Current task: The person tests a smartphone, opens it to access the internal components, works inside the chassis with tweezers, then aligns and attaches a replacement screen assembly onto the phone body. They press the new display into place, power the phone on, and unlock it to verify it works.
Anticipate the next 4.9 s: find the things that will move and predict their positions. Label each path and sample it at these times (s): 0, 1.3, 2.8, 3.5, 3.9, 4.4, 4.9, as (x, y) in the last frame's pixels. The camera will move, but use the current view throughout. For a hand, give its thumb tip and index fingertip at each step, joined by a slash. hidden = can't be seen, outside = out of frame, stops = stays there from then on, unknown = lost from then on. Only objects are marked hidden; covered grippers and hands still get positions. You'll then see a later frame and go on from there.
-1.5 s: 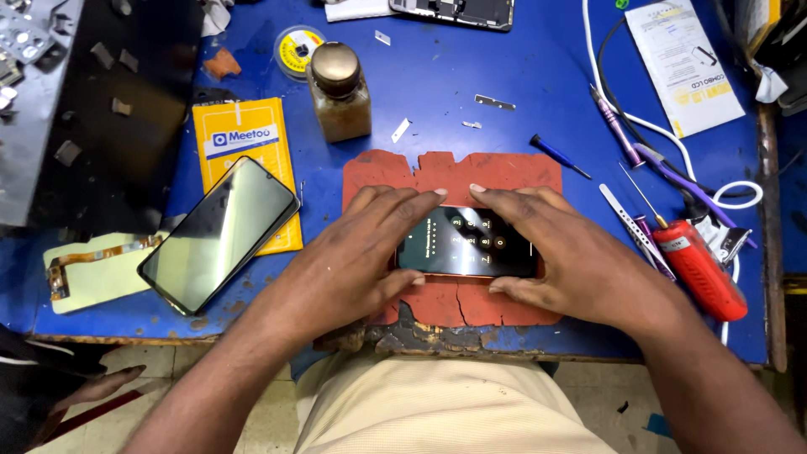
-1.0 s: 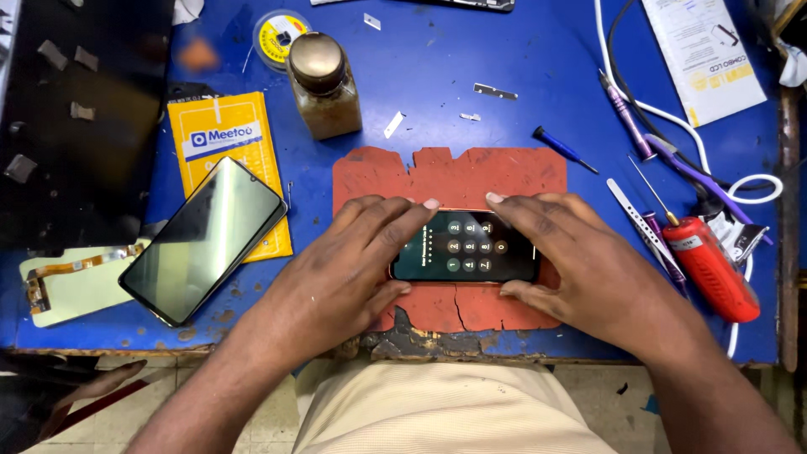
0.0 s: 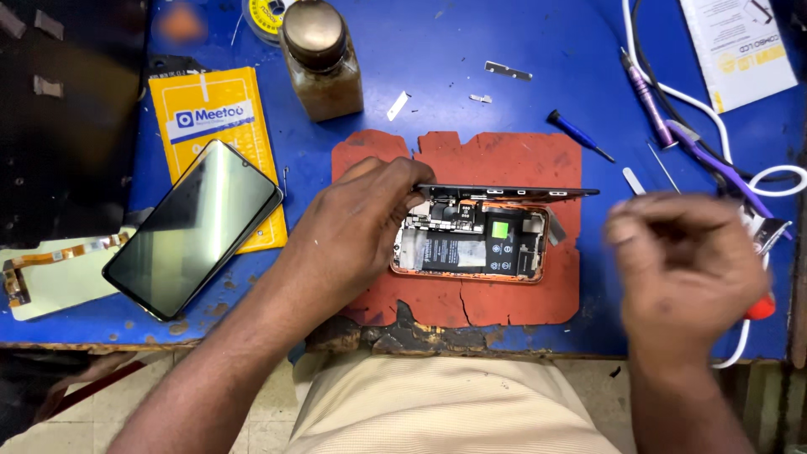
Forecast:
metal tweezers: (637, 187) (637, 187) (637, 187) (637, 187) (667, 215) (764, 255) (574, 286)
left hand: (409, 205)/(422, 178) (393, 221)/(433, 177) (397, 223)/(435, 184) (408, 227)/(435, 190) (406, 220)/(429, 191) (398, 219)/(432, 187) (398, 227)/(433, 189)
right hand: (607, 218)/(629, 206) (461, 250)/(476, 238) (519, 279)/(505, 248) (551, 277)/(550, 260) (671, 247)/(692, 242) (741, 275)/(741, 254) (532, 280)/(558, 276)

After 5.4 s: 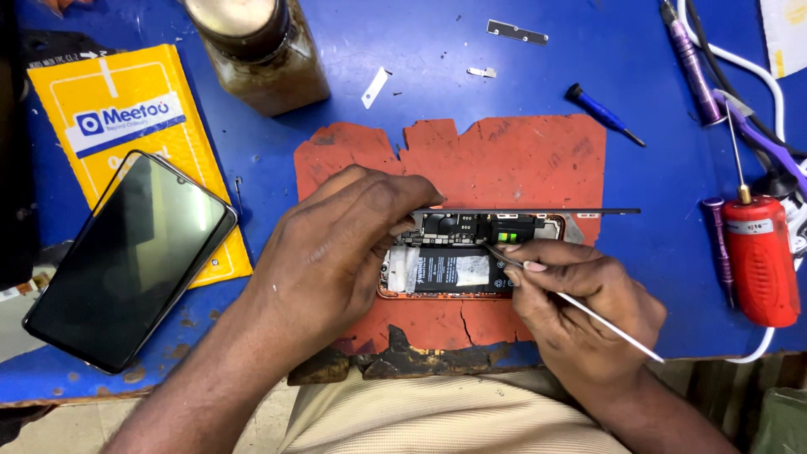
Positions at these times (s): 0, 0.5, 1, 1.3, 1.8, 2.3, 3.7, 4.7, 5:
orange-edged iPhone: (469, 253) (469, 255) (470, 256) (471, 256) (472, 256) (469, 255) (473, 248) (461, 268) (458, 266)
metal tweezers: (571, 300) (572, 301) (577, 303) (580, 301) (577, 304) (551, 303) (536, 268) (458, 286) (462, 298)
left hand: (378, 235)/(422, 188) (373, 239)/(423, 192) (375, 237)/(423, 193) (376, 238)/(424, 194) (379, 237)/(424, 197) (385, 236)/(426, 191) (389, 302)/(425, 212) (401, 306)/(412, 297) (397, 304)/(411, 292)
right hand: (515, 272)/(553, 275) (515, 271)/(550, 277) (519, 272)/(554, 275) (522, 273)/(556, 273) (521, 271)/(556, 277) (499, 274)/(526, 274) (513, 304)/(523, 195) (460, 304)/(465, 217) (455, 307)/(457, 221)

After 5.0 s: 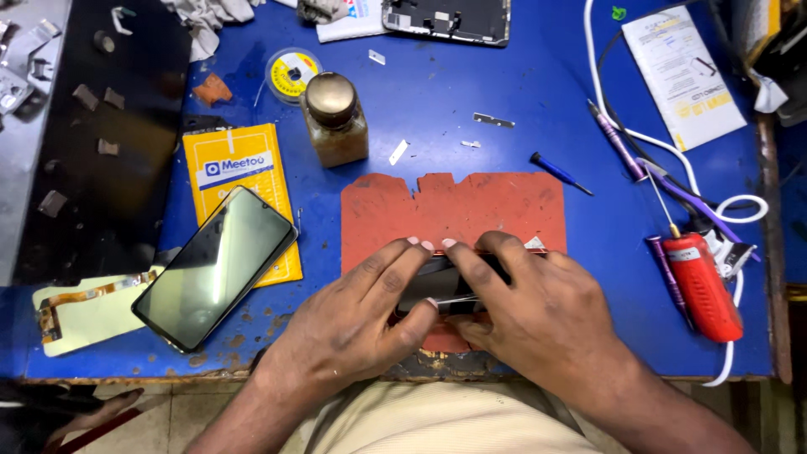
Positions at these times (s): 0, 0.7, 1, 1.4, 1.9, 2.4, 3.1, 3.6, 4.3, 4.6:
orange-edged iPhone: (456, 282) (487, 266) (614, 149) (629, 100) (612, 111) stops
metal tweezers: (459, 299) (494, 286) (640, 152) (648, 75) (621, 82) (617, 83) (616, 83) (614, 85) (615, 83) (620, 80)
smartphone with multicolored back: (214, 269) (214, 269) (214, 269) (231, 253) (256, 265) (408, 283) (432, 283) stops
black notched replacement display: (213, 267) (213, 267) (213, 267) (232, 252) (256, 264) (409, 281) (432, 282) stops
black-bordered glass screen protector: (212, 266) (212, 266) (212, 266) (231, 251) (254, 263) (409, 280) (432, 281) stops
left hand: (410, 314)/(421, 295) (433, 312)/(434, 261) (368, 305)/(356, 259) (264, 294)/(199, 221) (287, 308)/(206, 235) (413, 331)/(386, 243) (430, 332)/(416, 248) stops
right hand: (456, 323)/(455, 246) (483, 311)/(497, 219) (587, 205)/(651, 111) (611, 133)/(664, 68) (587, 140)/(642, 63) (586, 143)/(640, 67) (585, 143)/(644, 68) (582, 142)/(643, 69) (582, 143)/(645, 66) (587, 138)/(643, 63)

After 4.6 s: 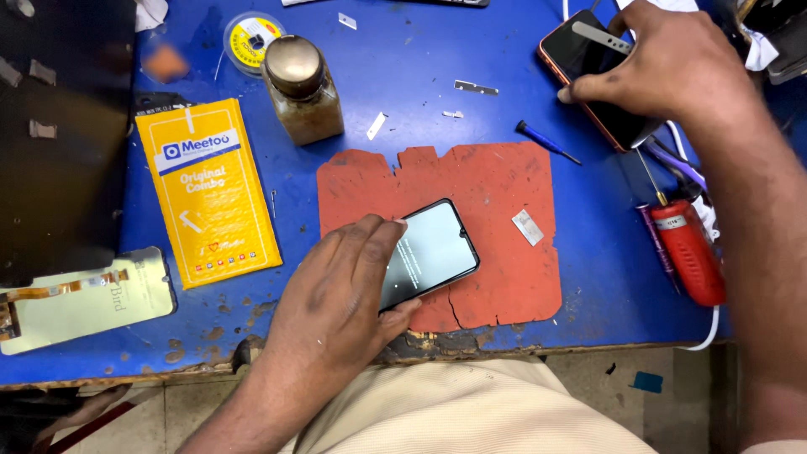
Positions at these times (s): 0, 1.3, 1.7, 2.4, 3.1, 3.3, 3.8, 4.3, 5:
metal tweezers: (607, 39) (607, 179) (591, 223) stops
smartphone with multicolored back: (410, 260) (407, 236) (460, 227) (417, 259) (385, 224) (379, 230) (381, 230) (402, 231) (507, 253)
black notched replacement display: (410, 259) (406, 234) (462, 226) (418, 258) (386, 224) (378, 230) (380, 230) (406, 231) (572, 275)
black-bordered glass screen protector: (410, 257) (403, 233) (460, 224) (409, 264) (472, 222) (570, 169) (576, 182) (581, 171) (581, 171)
left hand: (410, 310)/(393, 224) (421, 298)/(368, 183) (463, 279)/(425, 176) (337, 216)/(436, 206) (317, 206)/(391, 159) (296, 209)/(388, 164) (300, 209)/(396, 167) (392, 262)/(399, 164) (529, 336)/(507, 205)
right hand: (574, 104)/(631, 19) (614, 204)/(626, 191) (520, 272)/(523, 207) (460, 216)/(457, 163) (488, 325)/(481, 210) (554, 280)/(573, 183) (585, 257)/(613, 189) (461, 331)/(481, 224) (467, 312)/(460, 213)

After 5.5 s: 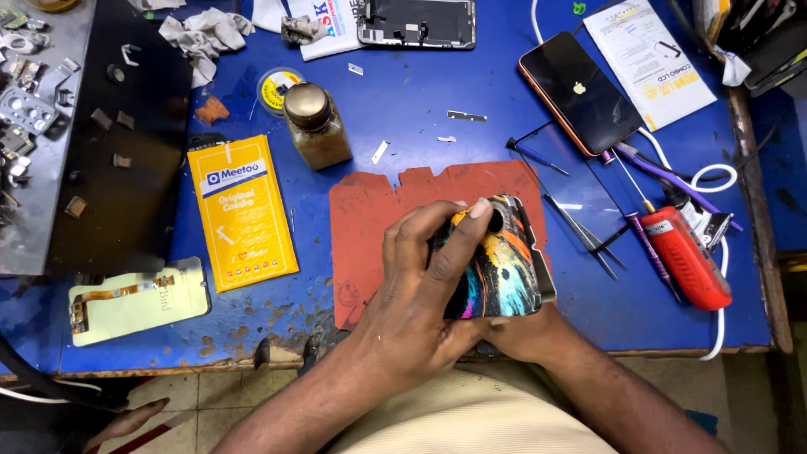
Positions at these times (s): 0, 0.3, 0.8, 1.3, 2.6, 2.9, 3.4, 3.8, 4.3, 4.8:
smartphone with multicolored back: (492, 260) (437, 242) (408, 255) (399, 263) (384, 254) stops
black notched replacement display: (543, 272) (502, 256) (464, 231) (451, 202) (454, 212) (457, 213) stops
left hand: (491, 319)/(481, 212) (454, 324)/(414, 191) (388, 213)/(419, 185) (383, 237)/(392, 214) (396, 306)/(391, 288) (401, 307)/(393, 291) (398, 304)/(394, 294) (399, 303)/(396, 294) (400, 303)/(397, 297) (403, 309)/(393, 301)
right hand: (445, 312)/(454, 235) (454, 328)/(464, 232) (478, 245)/(486, 200) (469, 216)/(478, 174) (465, 238)/(479, 188) (464, 241)/(484, 191) (448, 263)/(460, 210) (436, 273)/(449, 221) stops

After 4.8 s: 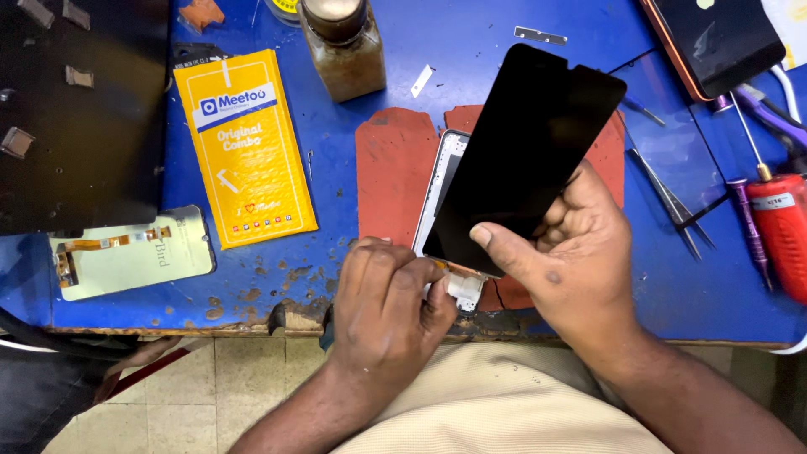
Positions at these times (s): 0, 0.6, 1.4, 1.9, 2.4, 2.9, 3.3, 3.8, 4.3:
black notched replacement display: (523, 161) (525, 159) (521, 161) (516, 160) (488, 159) (477, 163) stops
left hand: (439, 276)/(429, 268) (451, 267)/(437, 259) (443, 268)/(427, 241) (434, 254)/(429, 217) (465, 262)/(451, 198) (465, 263)/(449, 202) (469, 270)/(446, 207) (467, 271)/(445, 211) (463, 268)/(442, 214)
right hand: (484, 231)/(509, 169) (492, 223)/(512, 159) (488, 228)/(506, 162) (487, 226)/(502, 159) (529, 213)/(538, 154) (494, 282)/(504, 271) (490, 284)/(504, 270) (486, 288)/(505, 271) (494, 284)/(500, 268)

